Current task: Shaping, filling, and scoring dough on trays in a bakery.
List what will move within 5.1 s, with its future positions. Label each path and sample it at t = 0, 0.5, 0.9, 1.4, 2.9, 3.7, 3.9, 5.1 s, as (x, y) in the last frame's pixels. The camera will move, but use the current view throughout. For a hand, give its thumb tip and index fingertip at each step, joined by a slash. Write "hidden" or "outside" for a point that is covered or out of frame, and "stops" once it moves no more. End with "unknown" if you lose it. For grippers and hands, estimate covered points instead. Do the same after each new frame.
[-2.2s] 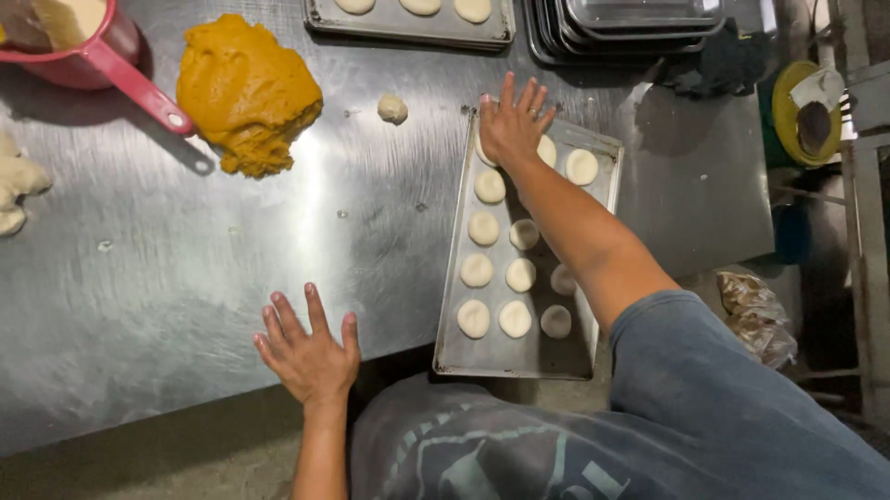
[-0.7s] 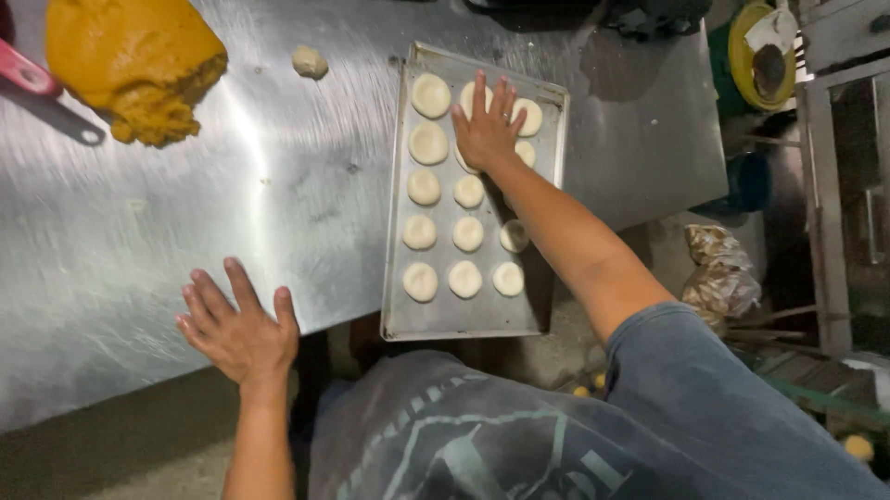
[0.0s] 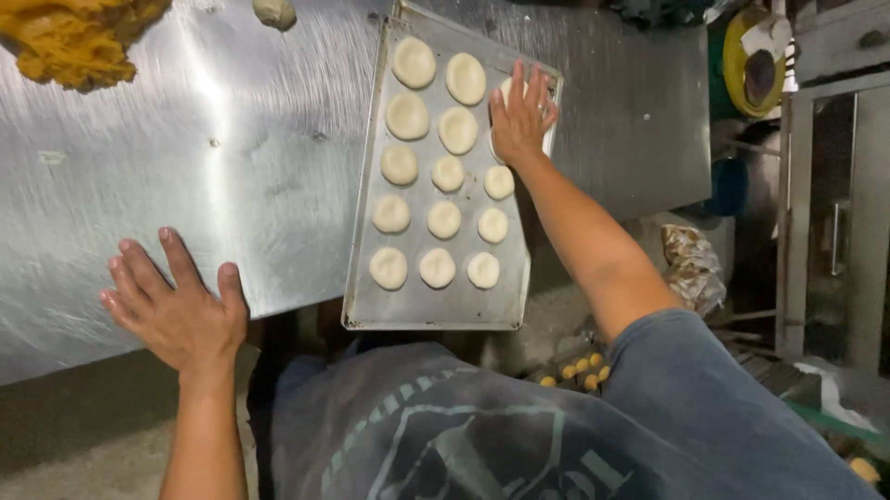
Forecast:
left hand: (226, 263)/(165, 231) (212, 261)/(150, 226) (217, 267)/(162, 234) (228, 271)/(168, 238) (153, 374)/(160, 367) (185, 393)/(189, 391) (178, 382)/(182, 376) (137, 418)/(142, 410)
right hand: (493, 91)/(519, 58) (484, 134)/(517, 95) (440, 129)/(478, 92) (417, 108)/(454, 74) (418, 158)/(452, 119) (455, 183)/(492, 147) (458, 217)/(493, 187) (379, 211)/(419, 177)

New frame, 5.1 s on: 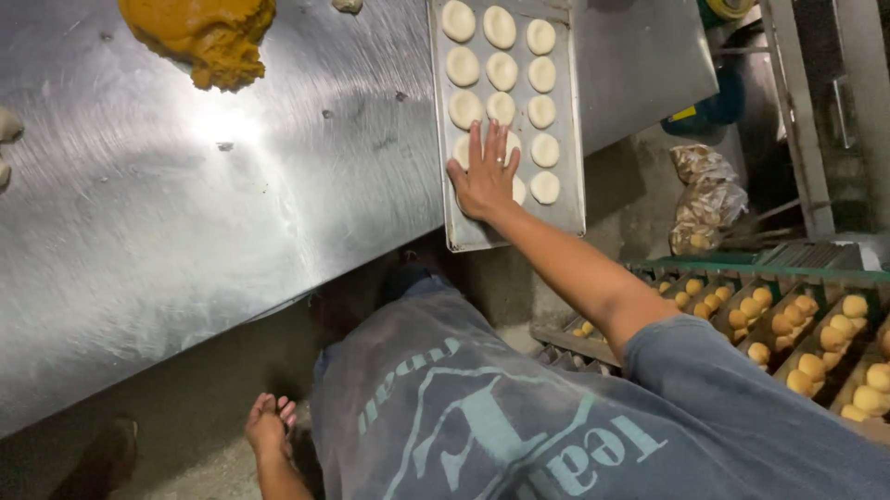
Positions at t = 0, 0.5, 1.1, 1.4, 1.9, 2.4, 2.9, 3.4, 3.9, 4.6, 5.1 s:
left hand: (269, 393)/(268, 388) (274, 389)/(271, 385) (305, 379)/(303, 376) (299, 379)/(296, 376) (290, 368)/(286, 365) (289, 372)/(285, 368) (285, 380)/(282, 374) (269, 392)/(270, 387) (255, 368)/(254, 362) (295, 346)/(295, 341) (314, 350)/(317, 349)
right hand: (457, 155)/(485, 118) (464, 148)/(478, 112) (474, 35)/(444, 7) (492, 39)/(463, 21) (478, 69)/(449, 57) (478, 116)/(456, 106) (492, 166)/(466, 156) (502, 166)/(474, 151) (492, 197)/(471, 188) (513, 188)/(486, 179) (513, 158)/(488, 138)

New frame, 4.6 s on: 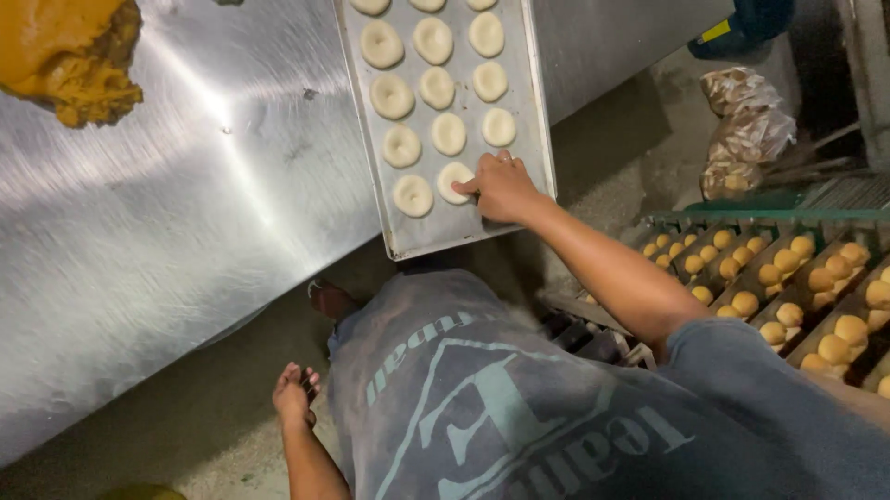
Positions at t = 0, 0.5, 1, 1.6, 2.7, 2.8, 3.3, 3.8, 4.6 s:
left hand: (294, 365)/(294, 359) (313, 367)/(317, 365) (301, 366)/(302, 361) (315, 370)/(316, 365) (328, 377)/(335, 378) (326, 379)/(330, 378) (317, 373)/(315, 371) (304, 378)/(308, 377) (315, 388)/(319, 385)
right hand: (487, 198)/(458, 190) (485, 165)/(456, 146) (482, 119)/(447, 104) (488, 73)/(452, 51) outside outside (510, 8)/(489, 1) (528, 59)/(501, 43) (528, 107)/(499, 90)

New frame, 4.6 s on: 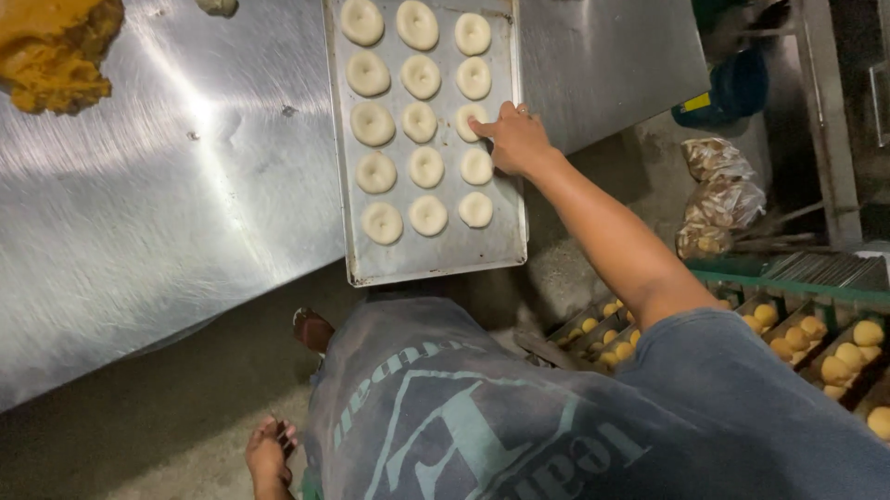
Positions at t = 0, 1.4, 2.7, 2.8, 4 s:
left hand: (270, 418)/(275, 414) (264, 432)/(268, 426) (253, 472)/(256, 462) (256, 479)/(255, 470) (432, 448)/(431, 441)
right hand: (497, 145)/(470, 126) (508, 242)/(479, 223) (124, 248)/(96, 238) (101, 294)/(70, 294) (276, 234)/(231, 202)

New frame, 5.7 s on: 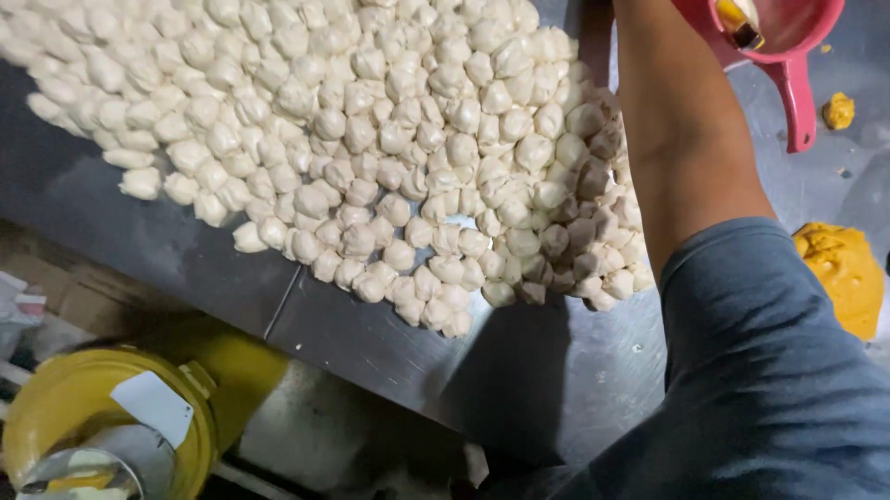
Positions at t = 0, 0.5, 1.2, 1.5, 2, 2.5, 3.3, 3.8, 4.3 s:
razor blade: hidden (595, 144) (713, 457) (788, 389) (759, 307) (751, 316) (714, 387) (687, 420) (745, 412)

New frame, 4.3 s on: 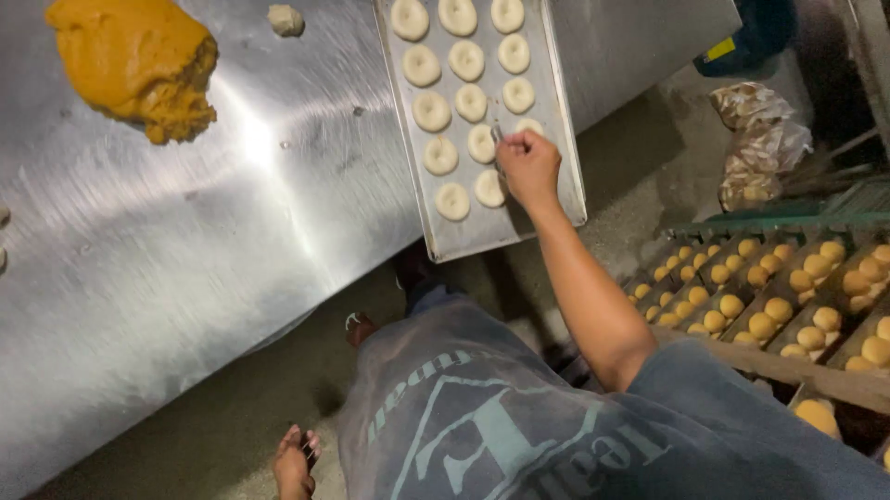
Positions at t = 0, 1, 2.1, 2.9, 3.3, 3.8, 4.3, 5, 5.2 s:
metal baking tray of dough rounds: (477, 106) (477, 106) (477, 106) (477, 106) (477, 106) (477, 106) (477, 106) (371, 184) (328, 205)
razor blade: (496, 135) (438, 44) (508, 238) (508, 38) (512, 61) (527, 144) (550, 225) (481, 270) (440, 290)
left hand: (294, 427)/(299, 420) (304, 407)/(306, 403) (325, 396)/(326, 390) (340, 362)/(338, 359) (338, 363)/(340, 364) (331, 377)/(333, 373) (327, 393)/(329, 388) (347, 358)/(350, 345) (333, 373)/(339, 356)
right hand: (497, 143)/(502, 143) (442, 50)/(445, 53) (511, 236)/(515, 233) (509, 43)/(513, 44) (514, 67)/(518, 68) (530, 147)/(532, 146) (552, 224)/(557, 222) (489, 271)/(492, 271) (450, 296)/(452, 291)

